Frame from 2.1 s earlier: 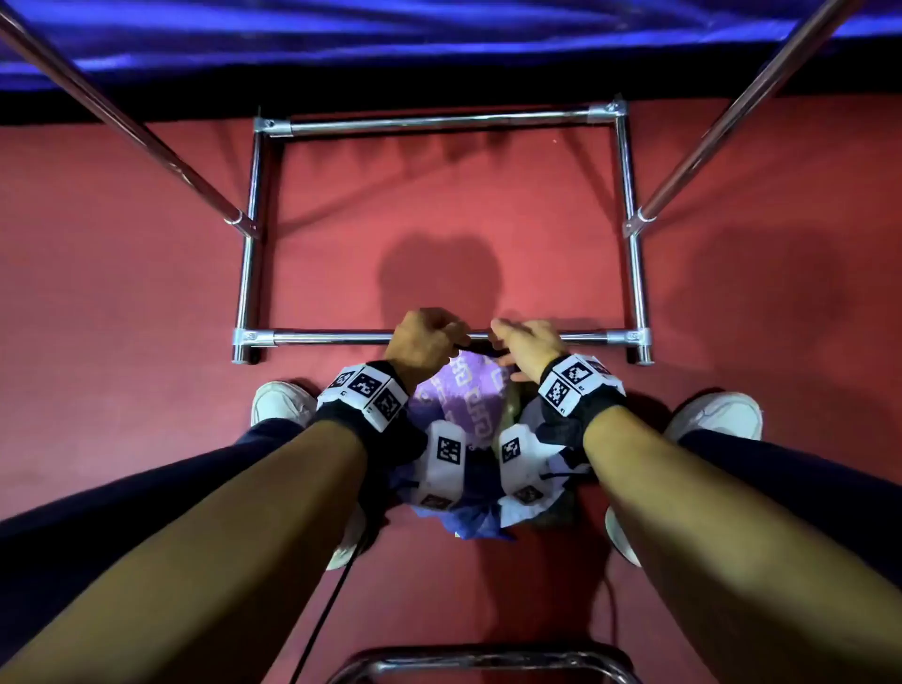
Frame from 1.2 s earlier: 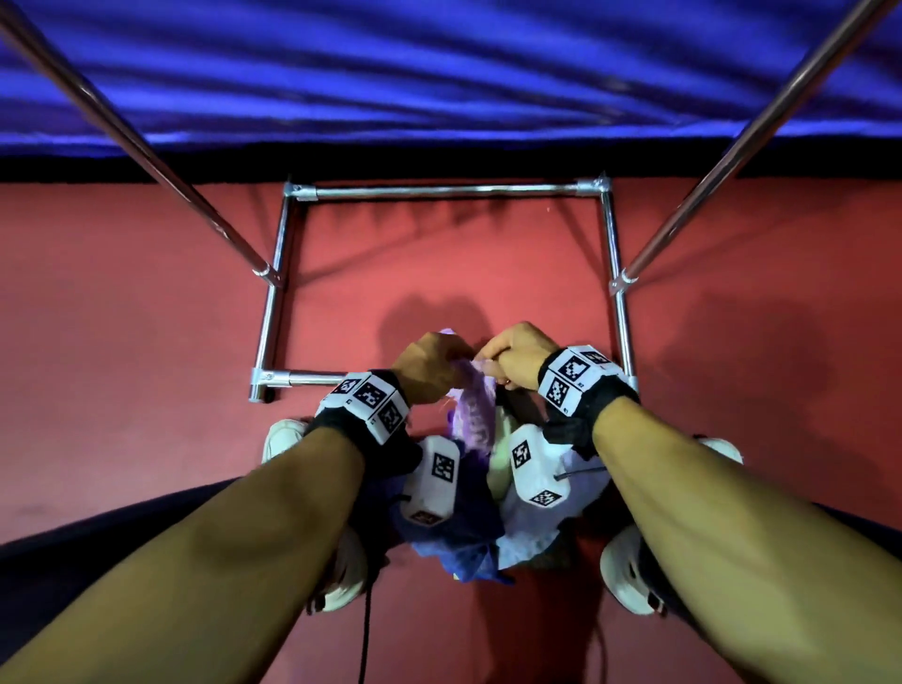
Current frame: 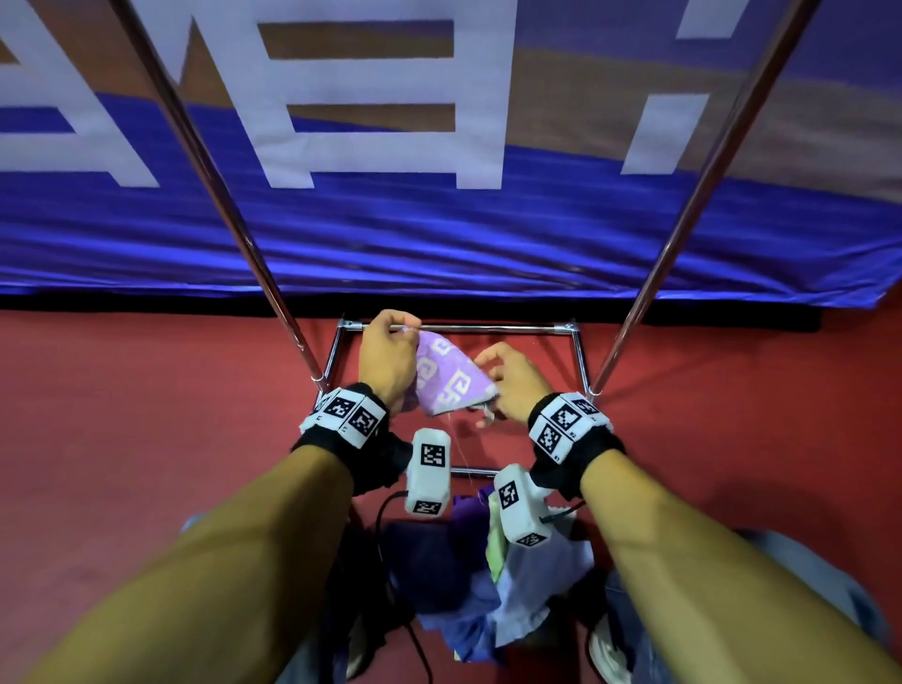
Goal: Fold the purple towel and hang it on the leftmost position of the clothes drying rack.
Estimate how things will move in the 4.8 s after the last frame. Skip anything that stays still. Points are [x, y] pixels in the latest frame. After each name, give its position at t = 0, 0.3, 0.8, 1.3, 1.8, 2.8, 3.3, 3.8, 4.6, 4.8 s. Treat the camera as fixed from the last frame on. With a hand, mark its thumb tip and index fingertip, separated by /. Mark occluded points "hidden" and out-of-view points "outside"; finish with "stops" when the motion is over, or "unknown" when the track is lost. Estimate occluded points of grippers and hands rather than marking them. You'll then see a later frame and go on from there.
purple patterned towel: [450, 377] [458, 377] [473, 403] [454, 399] [481, 399] [466, 403] [472, 398] [469, 403] [468, 403] [459, 400]
left hand: [409, 335]/[419, 327] [445, 355]/[455, 345] [478, 375]/[474, 364] [481, 361]/[462, 344] [434, 369]/[426, 374] [459, 344]/[438, 364] [472, 362]/[475, 353] [470, 357]/[468, 352] [446, 352]/[452, 344] [436, 351]/[446, 345]
right hand: [483, 388]/[474, 368] [467, 339]/[472, 352] [477, 337]/[480, 361] [478, 359]/[484, 369] [510, 335]/[514, 345] [484, 358]/[500, 362] [481, 353]/[500, 336] [473, 353]/[478, 354] [492, 350]/[502, 353] [489, 352]/[495, 350]

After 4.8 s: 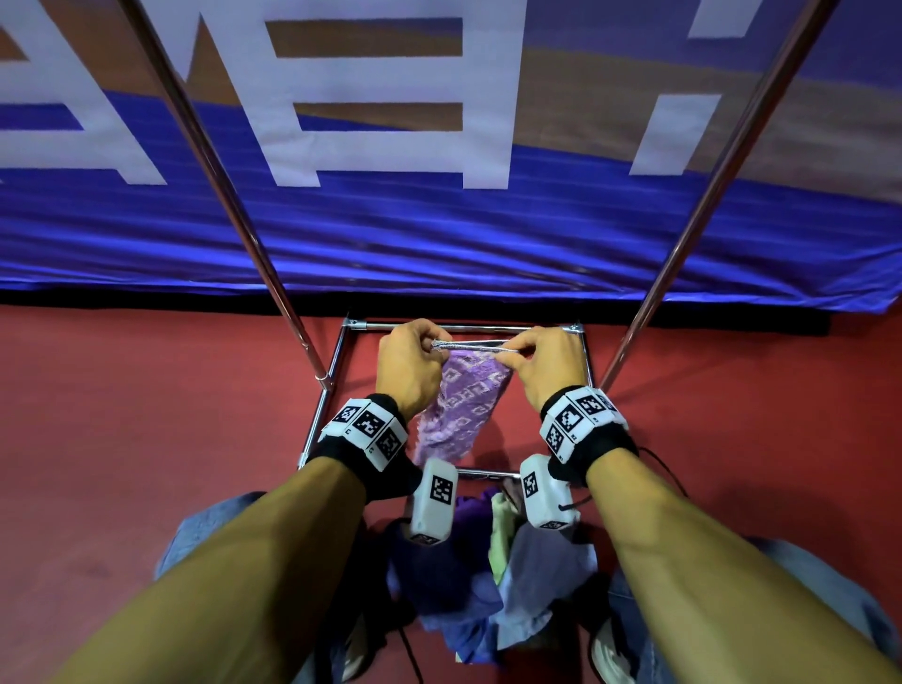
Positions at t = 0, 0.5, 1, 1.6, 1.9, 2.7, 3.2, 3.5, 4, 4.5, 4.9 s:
purple patterned towel: [464, 402] [469, 402] [469, 407] [470, 409] [465, 407] [475, 388] [483, 360] [482, 366] [484, 356] [475, 373] [467, 369]
left hand: [441, 352]/[451, 346] [447, 347]/[456, 343] [470, 347]/[453, 354] [476, 344]/[461, 344] [481, 342]/[473, 347] [474, 339]/[461, 317] [488, 375]/[472, 375] [481, 366]/[463, 371] [493, 369]/[482, 349] [477, 342]/[466, 357] [465, 351]/[451, 327]
right hand: [494, 353]/[501, 352] [484, 350]/[497, 352] [481, 352]/[493, 353] [476, 348]/[486, 333] [478, 346]/[483, 336] [472, 364]/[474, 352] [493, 335]/[494, 330] [488, 332]/[491, 329] [482, 329]/[484, 319] [469, 372]/[472, 366] [467, 376]/[479, 382]

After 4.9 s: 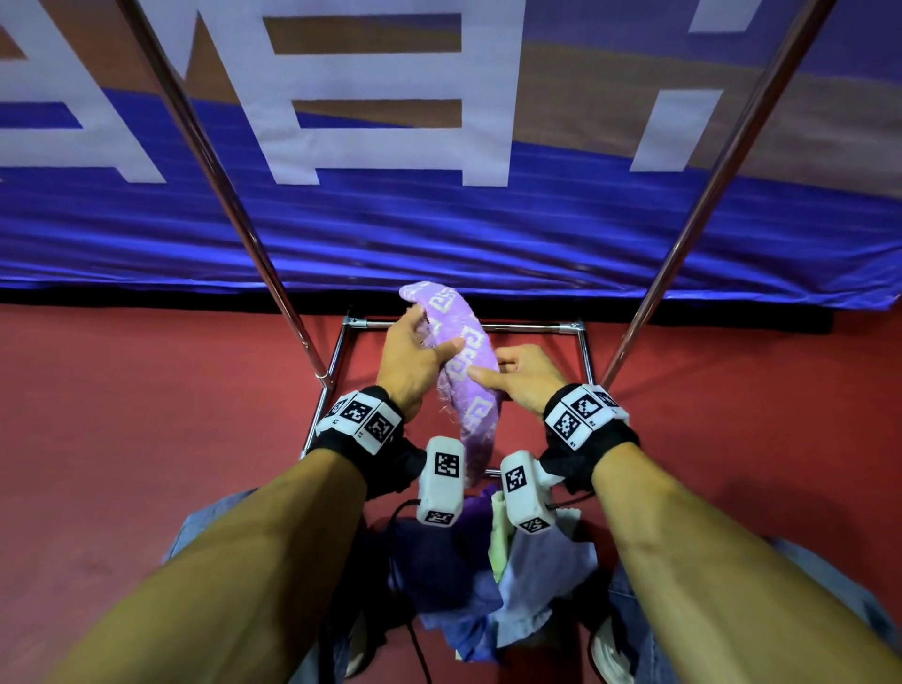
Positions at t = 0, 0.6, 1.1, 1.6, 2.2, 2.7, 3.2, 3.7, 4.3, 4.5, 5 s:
purple patterned towel: [465, 367] [482, 394] [476, 377] [467, 268] [396, 1] outside outside outside outside outside outside
left hand: [463, 349]/[450, 325] [484, 354]/[463, 379] [462, 354]/[451, 363] [441, 223]/[433, 237] outside outside outside outside outside outside [415, 252]/[421, 265]
right hand: [465, 374]/[478, 380] [475, 379]/[470, 373] [488, 348]/[488, 349] [488, 222]/[493, 231] outside outside outside outside outside outside [485, 201]/[471, 219]

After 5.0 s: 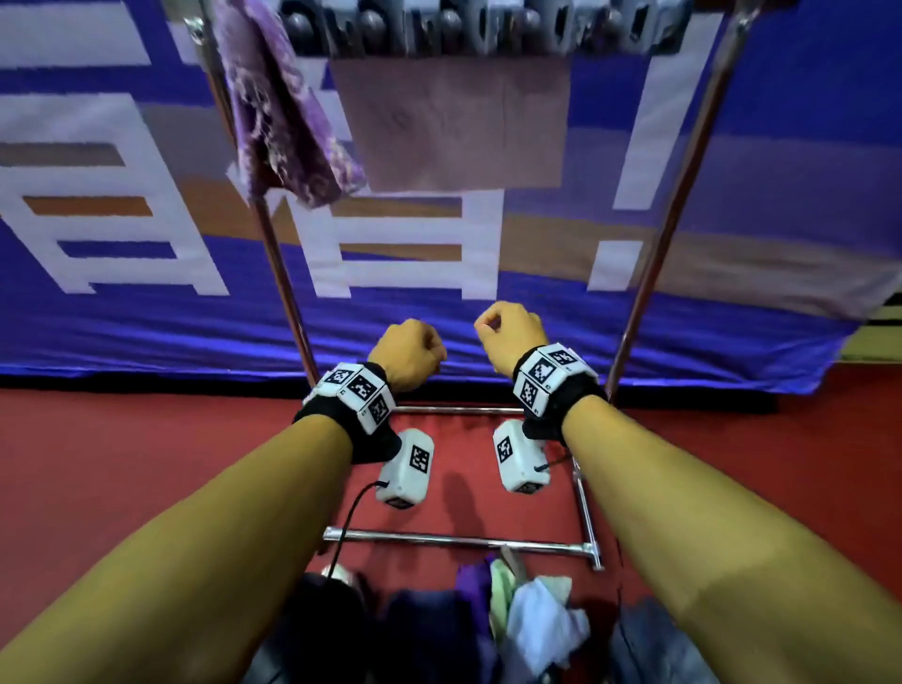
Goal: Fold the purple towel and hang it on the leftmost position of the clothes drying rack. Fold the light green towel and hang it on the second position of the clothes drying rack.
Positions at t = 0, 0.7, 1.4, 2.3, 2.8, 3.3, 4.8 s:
light green towel: [500, 597] [500, 597] [496, 587] [486, 500] [475, 489] [476, 452] [475, 478]
left hand: [438, 354]/[442, 363] [476, 502]/[478, 508] [474, 564]/[482, 572] [485, 493]/[475, 492] [482, 440]/[466, 456] [478, 432]/[471, 431] [470, 442]/[470, 443]
right hand: [482, 325]/[473, 335] [502, 506]/[499, 518] [488, 574]/[487, 578] [488, 469]/[493, 472] [483, 458]/[479, 444] [480, 436]/[481, 428] [466, 444]/[475, 443]

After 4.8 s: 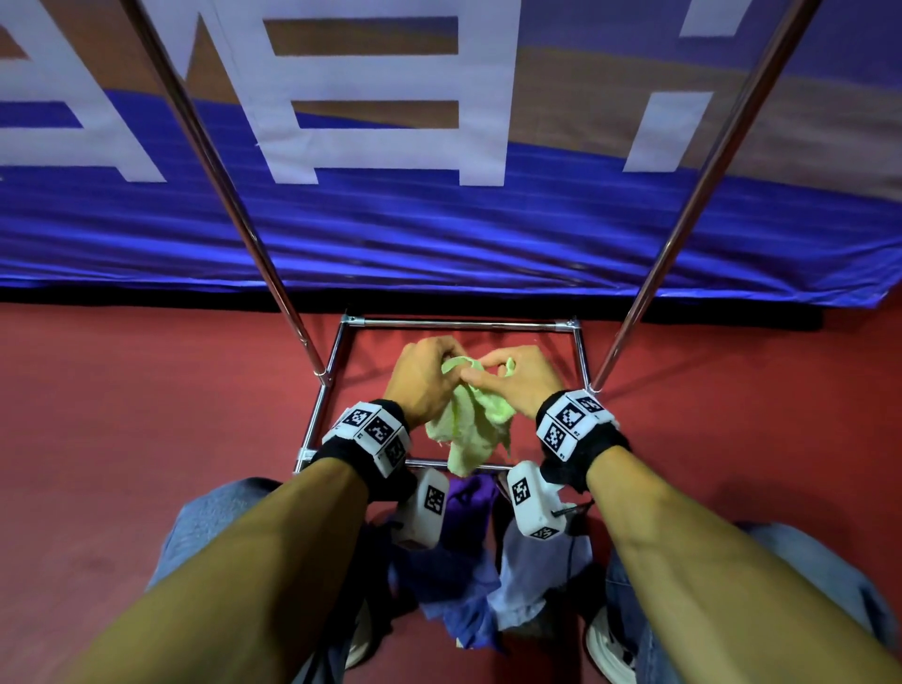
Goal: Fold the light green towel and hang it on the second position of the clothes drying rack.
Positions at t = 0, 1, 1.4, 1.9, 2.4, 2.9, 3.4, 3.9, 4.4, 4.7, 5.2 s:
light green towel: [469, 416] [463, 398] [480, 399] [465, 413] [461, 404] [463, 382] [466, 406] [469, 392] [463, 414] [462, 407] [468, 388]
left hand: [464, 370]/[464, 372] [457, 361]/[451, 370] [470, 362]/[460, 356] [482, 353]/[468, 349] [461, 366]/[465, 358] [455, 349]/[441, 352] [461, 357]/[443, 350] [477, 353]/[459, 360] [493, 369]/[478, 362] [474, 365]/[474, 358] [466, 351]/[467, 349]
right hand: [459, 373]/[471, 370] [489, 360]/[499, 360] [464, 362]/[477, 363] [469, 378]/[461, 368] [492, 385]/[495, 376] [500, 345]/[506, 356] [473, 372]/[491, 359] [471, 351]/[486, 351] [487, 351]/[486, 341] [477, 373]/[471, 354] [471, 377]/[478, 362]

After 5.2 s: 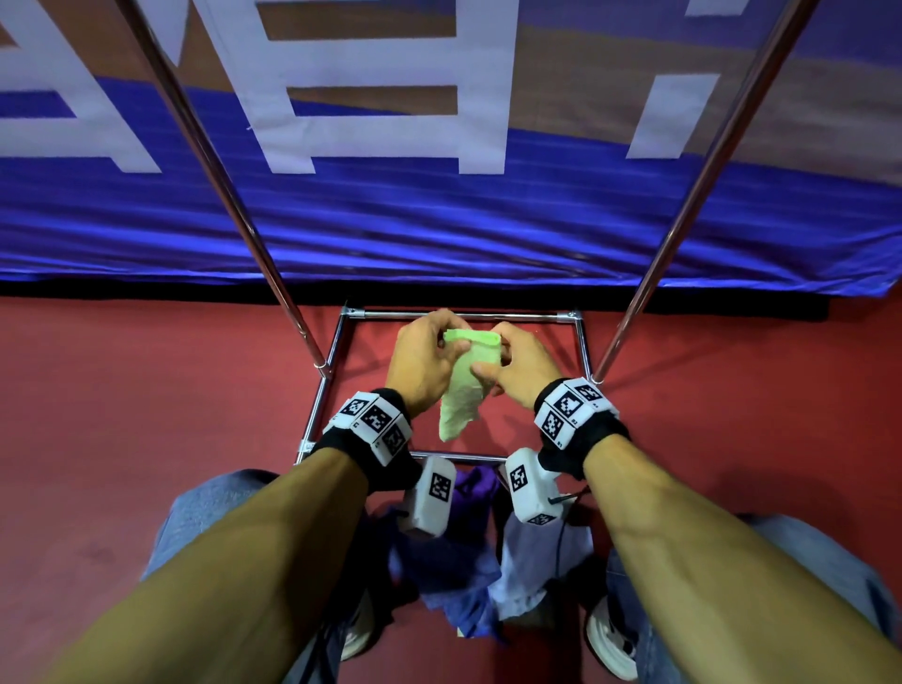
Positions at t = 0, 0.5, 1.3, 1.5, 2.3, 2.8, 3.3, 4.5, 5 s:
light green towel: [467, 379] [464, 380] [491, 402] [481, 399] [464, 294] [395, 23] outside outside outside
left hand: [465, 342]/[466, 340] [423, 338]/[424, 311] [483, 367]/[476, 362] [481, 385]/[466, 382] [453, 263]/[435, 265] outside outside outside outside
right hand: [471, 368]/[477, 353] [467, 365]/[472, 369] [468, 398]/[494, 393] [469, 403]/[483, 389] [483, 256]/[483, 262] outside outside outside outside

